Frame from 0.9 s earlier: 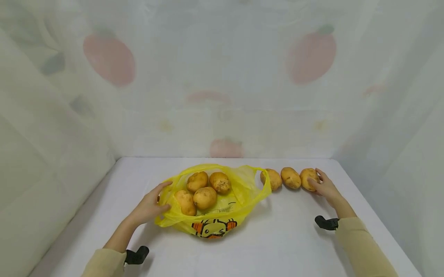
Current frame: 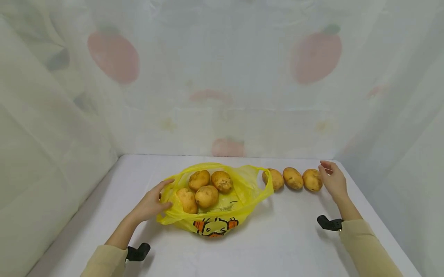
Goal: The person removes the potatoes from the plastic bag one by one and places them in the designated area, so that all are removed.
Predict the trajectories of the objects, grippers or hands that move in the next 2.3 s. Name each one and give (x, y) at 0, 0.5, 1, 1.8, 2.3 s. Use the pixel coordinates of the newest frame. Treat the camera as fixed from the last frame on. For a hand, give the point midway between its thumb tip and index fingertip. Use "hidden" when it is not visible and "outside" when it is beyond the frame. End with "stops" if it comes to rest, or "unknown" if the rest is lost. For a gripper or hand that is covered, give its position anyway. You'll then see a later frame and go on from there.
right hand: (318, 164) (303, 156) (283, 156) (245, 163) (225, 169)

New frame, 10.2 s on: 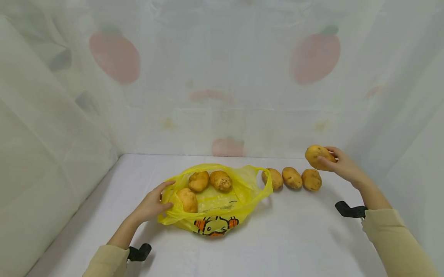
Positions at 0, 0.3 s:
yellow potato: (320, 158) (328, 165)
right hand: (317, 154) (327, 161)

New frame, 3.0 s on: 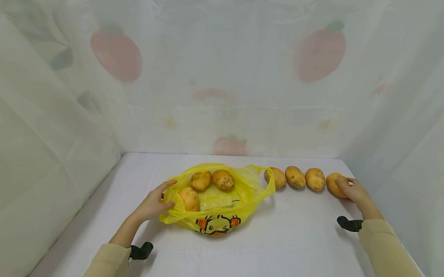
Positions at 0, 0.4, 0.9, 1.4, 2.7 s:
right hand: (342, 180) (340, 180) (343, 176) (339, 167) (280, 154)

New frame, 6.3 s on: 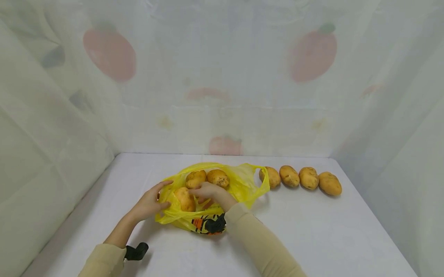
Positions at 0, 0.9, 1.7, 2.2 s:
yellow potato: (184, 200) (186, 200) (190, 198) (196, 193)

